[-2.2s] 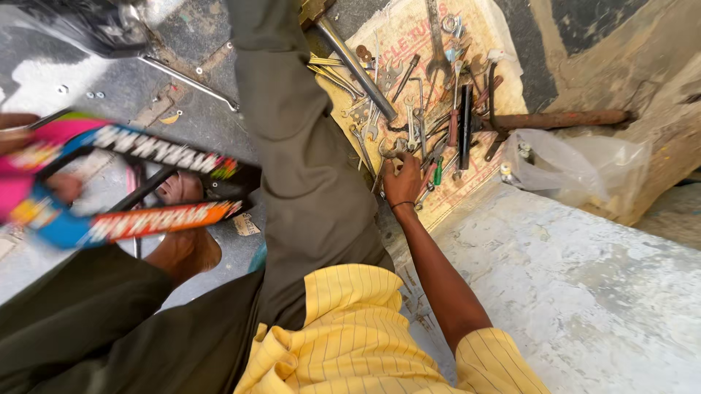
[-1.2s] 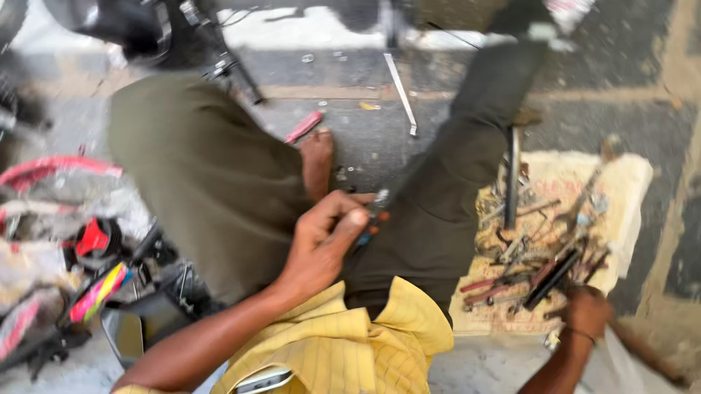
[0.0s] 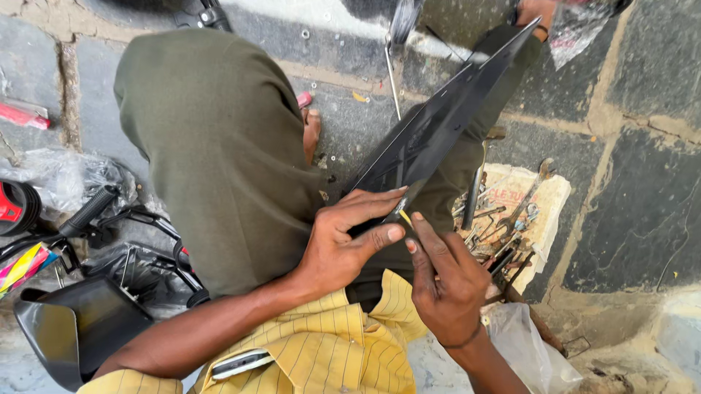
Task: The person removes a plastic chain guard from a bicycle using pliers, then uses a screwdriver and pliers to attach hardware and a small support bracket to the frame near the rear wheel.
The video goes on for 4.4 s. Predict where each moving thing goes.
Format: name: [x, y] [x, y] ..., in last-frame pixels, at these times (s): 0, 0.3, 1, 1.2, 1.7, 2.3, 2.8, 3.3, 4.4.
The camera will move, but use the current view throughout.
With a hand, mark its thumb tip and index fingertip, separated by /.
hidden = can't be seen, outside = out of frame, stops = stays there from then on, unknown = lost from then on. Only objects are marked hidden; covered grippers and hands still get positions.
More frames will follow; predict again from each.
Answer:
black plastic chain guard with colorful decals: [438, 131] [438, 133] [417, 133] [417, 138] [421, 126] [401, 133] [394, 126] [402, 136] [472, 138]
green-handled screwdriver: [416, 232] [413, 227] [429, 228] [410, 240] [458, 212] [405, 222] [449, 206] [409, 220] [441, 212]
left hand: [398, 237]/[399, 204] [393, 231]/[399, 202] [400, 248]/[407, 208] [394, 247]/[404, 208] [393, 233]/[396, 198] [386, 242]/[397, 208] [392, 226]/[388, 193] [391, 229]/[391, 200] [386, 224]/[375, 226]
right hand: [412, 246]/[414, 215] [412, 240]/[414, 210] [414, 224]/[425, 204] [422, 231]/[417, 207] [435, 208]/[434, 200] [401, 214]/[411, 206] [426, 210]/[435, 191] [412, 230]/[409, 213] [405, 215]/[414, 206]

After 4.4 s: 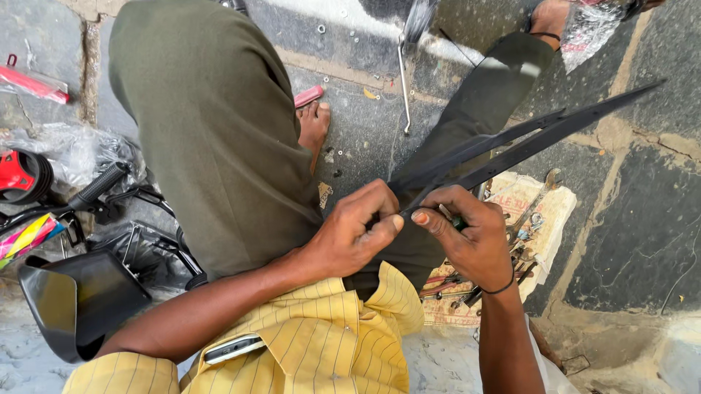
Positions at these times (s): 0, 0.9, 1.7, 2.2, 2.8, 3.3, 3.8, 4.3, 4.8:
black plastic chain guard with colorful decals: [498, 148] [436, 160] [413, 166] [408, 195] [405, 176] [403, 172] [407, 166] [415, 174] [368, 170]
green-handled screwdriver: [453, 219] [466, 245] [418, 243] [413, 239] [406, 235] [405, 229] [399, 227] [391, 228] [484, 224]
left hand: [396, 223]/[384, 223] [406, 251]/[407, 215] [394, 246]/[391, 218] [396, 257]/[396, 235] [391, 249]/[389, 219] [389, 246]/[391, 218] [385, 245]/[387, 218] [377, 245]/[381, 218] [347, 197]/[345, 200]
right hand: [416, 216]/[426, 209] [450, 234]/[453, 207] [421, 255]/[417, 232] [503, 198]/[499, 182] [408, 242]/[402, 220] [410, 240]/[405, 218] [412, 252]/[406, 217] [393, 257]/[392, 224] [485, 213]/[486, 212]

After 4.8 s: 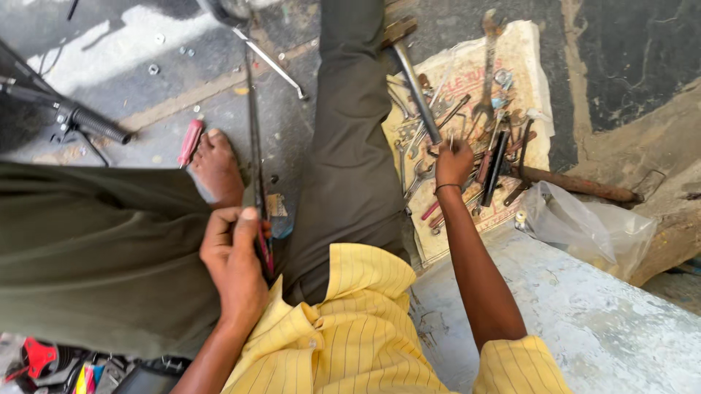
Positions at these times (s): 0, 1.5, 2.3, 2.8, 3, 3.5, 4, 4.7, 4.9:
black plastic chain guard with colorful decals: [257, 175] [220, 170] [106, 156] [137, 152] [163, 157] [179, 153] [260, 166] [282, 158] [275, 163]
green-handled screwdriver: [452, 148] hidden hidden hidden hidden hidden [393, 204] stops
red-handled screwdriver: hidden hidden hidden [235, 127] [235, 127] [348, 140] [340, 168] [320, 240] [308, 239]
left hand: [251, 209]/[254, 213] [180, 224]/[190, 225] [55, 201]/[82, 200] [81, 193]/[110, 207] [110, 188]/[151, 202] [143, 184]/[188, 209] [264, 254]/[252, 220] [293, 248]/[287, 216] [291, 251]/[285, 217]
right hand: [446, 137]/[448, 136] [425, 191]/[426, 178] [409, 90]/[421, 80] [494, 124]/[501, 111] [553, 139]/[554, 127] [470, 151]/[470, 149] [439, 151]/[434, 148] [324, 252]/[306, 220] [324, 256]/[305, 219]

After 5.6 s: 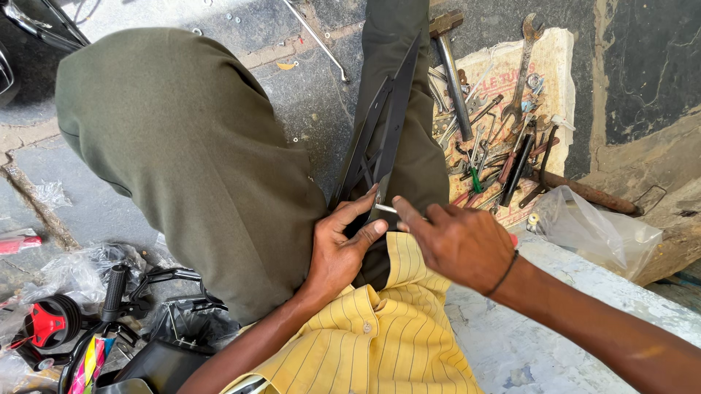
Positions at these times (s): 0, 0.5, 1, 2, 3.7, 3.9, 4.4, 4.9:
black plastic chain guard with colorful decals: [380, 137] [370, 138] [382, 157] [373, 137] outside outside outside outside
red-handled screwdriver: [438, 222] [441, 217] [507, 141] [448, 211] hidden hidden hidden hidden
left hand: [384, 224]/[379, 191] [381, 220]/[374, 187] [388, 244]/[384, 210] [381, 226]/[375, 196] unknown
right hand: [410, 230]/[402, 199] [421, 225]/[411, 206] [452, 172]/[465, 156] [424, 221]/[411, 194] outside outside outside outside

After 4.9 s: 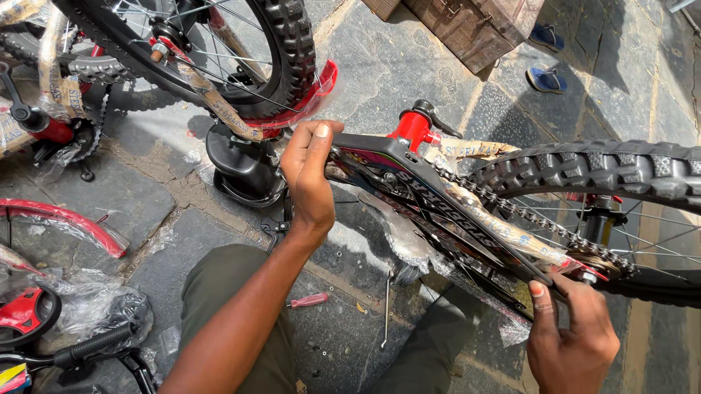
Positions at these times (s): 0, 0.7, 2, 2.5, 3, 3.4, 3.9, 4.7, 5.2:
black plastic chain guard with colorful decals: [433, 208] [439, 223] [440, 222] [471, 214] [388, 173] [347, 153] hidden hidden hidden
left hand: [313, 125]/[337, 129] [426, 122]/[404, 118] [396, 113]/[411, 99] [407, 162]/[420, 130] [460, 274]/[481, 250] [390, 265]/[403, 254] [367, 256]/[363, 254] [378, 347]/[368, 346] [375, 334]/[366, 336]
right hand: [538, 284]/[553, 278] [514, 294]/[523, 280] [572, 319]/[580, 307] [577, 284]/[623, 279] [447, 388]/[460, 375] outside outside outside outside

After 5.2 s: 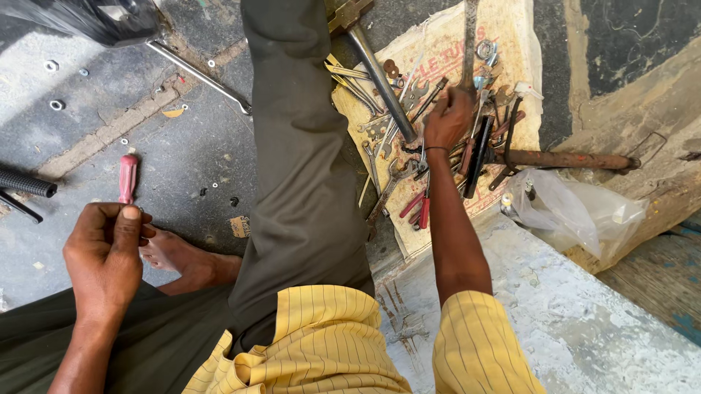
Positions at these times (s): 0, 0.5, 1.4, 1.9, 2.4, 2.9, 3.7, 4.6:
small silver screw: hidden hidden hidden hidden [199, 283] [201, 259] [192, 275] hidden
small metal washer: hidden hidden hidden hidden [416, 105] [279, 226] [218, 265] hidden
left hand: [130, 208]/[136, 214] [143, 205]/[141, 213] [152, 199]/[152, 201] outside [205, 312]/[209, 292] [201, 270]/[206, 247] [210, 294]/[198, 290] unknown
right hand: [444, 97]/[447, 94] [403, 67]/[391, 54] [441, 82]/[438, 70] [432, 72]/[442, 69] [425, 85]/[426, 78] [286, 230]/[289, 213] [230, 275]/[223, 261] unknown

